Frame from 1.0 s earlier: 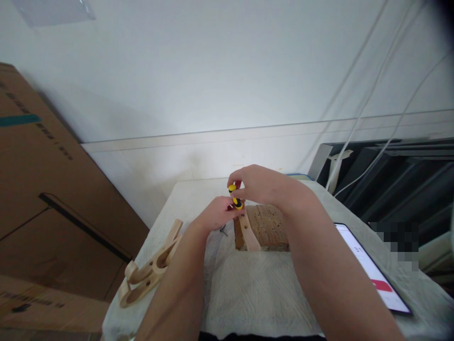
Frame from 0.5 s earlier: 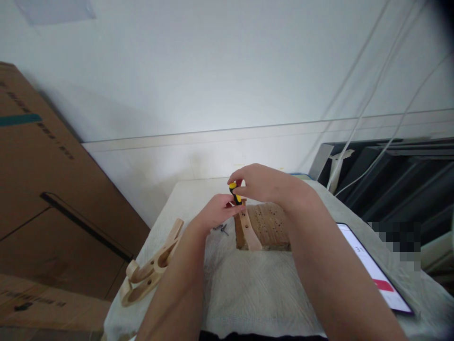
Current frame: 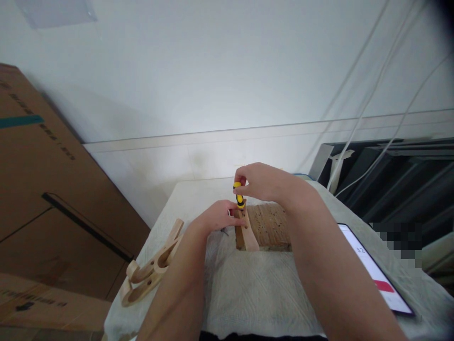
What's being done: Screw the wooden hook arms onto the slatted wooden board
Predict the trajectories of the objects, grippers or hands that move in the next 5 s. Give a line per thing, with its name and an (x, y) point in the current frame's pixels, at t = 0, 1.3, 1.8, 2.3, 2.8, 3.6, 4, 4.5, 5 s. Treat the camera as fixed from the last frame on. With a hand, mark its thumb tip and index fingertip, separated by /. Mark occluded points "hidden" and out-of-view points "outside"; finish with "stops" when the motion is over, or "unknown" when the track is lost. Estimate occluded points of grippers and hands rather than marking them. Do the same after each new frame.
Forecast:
left hand: (247, 224)/(240, 220) (245, 206)/(241, 202) (245, 207)/(240, 203) (245, 205)/(242, 202) (244, 205)/(241, 204) (245, 208)/(243, 204) (246, 209)/(244, 207) (244, 207)/(240, 204) (242, 205)/(240, 204)

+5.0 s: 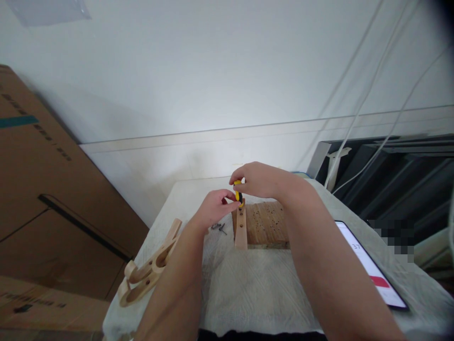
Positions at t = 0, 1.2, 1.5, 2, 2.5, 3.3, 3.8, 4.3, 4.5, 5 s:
left hand: (239, 204)/(238, 202) (247, 225)/(237, 220) (248, 225)/(237, 220) (247, 226)/(237, 220) (245, 226)/(237, 220) (245, 225)/(237, 221) (245, 225)/(234, 222) (245, 225)/(234, 225) stops
right hand: (236, 188)/(232, 187) (238, 191)/(235, 188) (229, 187)/(238, 184) (232, 189)/(243, 189) (235, 188)/(236, 195) (238, 184)/(237, 185) (233, 184)/(232, 187) (237, 183)/(235, 187) (240, 187)/(239, 189) (238, 185)/(239, 190)

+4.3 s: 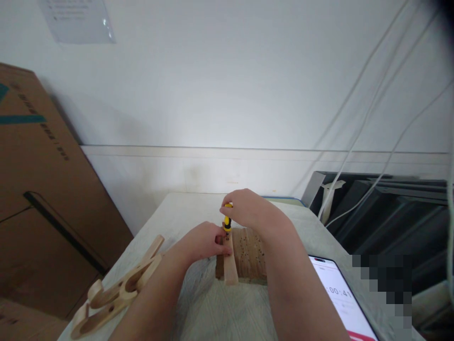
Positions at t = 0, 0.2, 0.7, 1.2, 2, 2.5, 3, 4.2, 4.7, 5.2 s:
right hand: (225, 208)/(223, 210) (227, 212)/(227, 214) (226, 209)/(227, 214) (218, 212)/(217, 213) (223, 208)/(232, 208) (223, 210)/(233, 210) (220, 210)/(232, 208) (223, 206)/(232, 206) (220, 208)/(234, 209) (223, 214)/(232, 215)

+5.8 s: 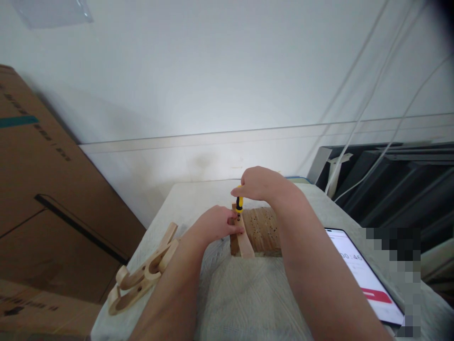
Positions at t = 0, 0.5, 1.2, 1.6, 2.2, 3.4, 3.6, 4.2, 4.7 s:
yellow and black screwdriver: (240, 202) (243, 193) (241, 207) (244, 209) (256, 203) (253, 215) (250, 215) (251, 212) (257, 204)
small dark screw: hidden hidden hidden hidden hidden hidden hidden (234, 222) (240, 232)
left hand: (243, 231)/(233, 231) (237, 220)/(232, 222) (213, 229)/(210, 228) (212, 226)/(212, 226) (234, 227)/(236, 228) (238, 225)/(236, 229) (237, 222)/(235, 225) (236, 225)/(236, 228) (239, 231)/(242, 233)
right hand: (234, 194)/(244, 193) (238, 182)/(255, 189) (237, 199)/(251, 203) (241, 202)/(252, 204) (255, 197)/(266, 202) (253, 211)/(260, 213) (251, 210)/(257, 213) (251, 207)/(260, 211) (259, 200)/(266, 205)

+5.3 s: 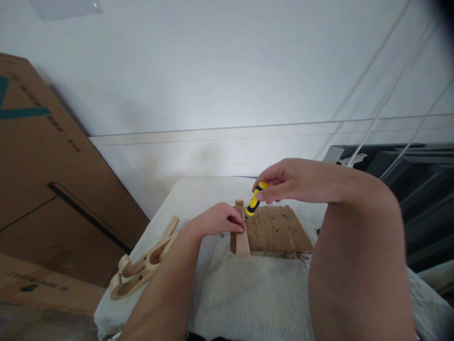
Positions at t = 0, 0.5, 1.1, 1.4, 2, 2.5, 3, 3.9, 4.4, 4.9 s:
yellow and black screwdriver: (254, 203) (246, 205) (245, 206) (245, 206) (241, 207) (241, 205) (242, 203) (245, 203) (244, 204) (238, 203)
right hand: (258, 199)/(265, 204) (253, 202)/(259, 206) (250, 203)/(258, 207) (249, 203)/(258, 207) (241, 205)/(255, 209) (236, 199)/(240, 195) (242, 187)/(238, 189) (242, 192)/(253, 195) (243, 191)/(246, 194) (240, 192)/(237, 193)

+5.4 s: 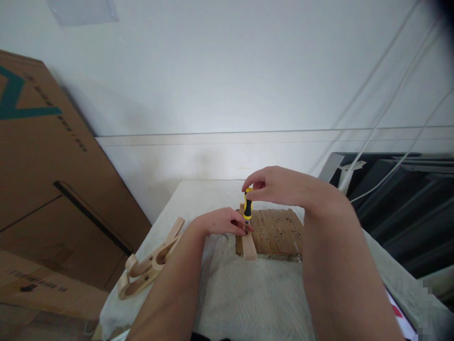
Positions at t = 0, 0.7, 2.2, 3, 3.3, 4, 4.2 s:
left hand: (246, 235)/(242, 237) (245, 231)/(251, 233) (246, 233)/(250, 239) stops

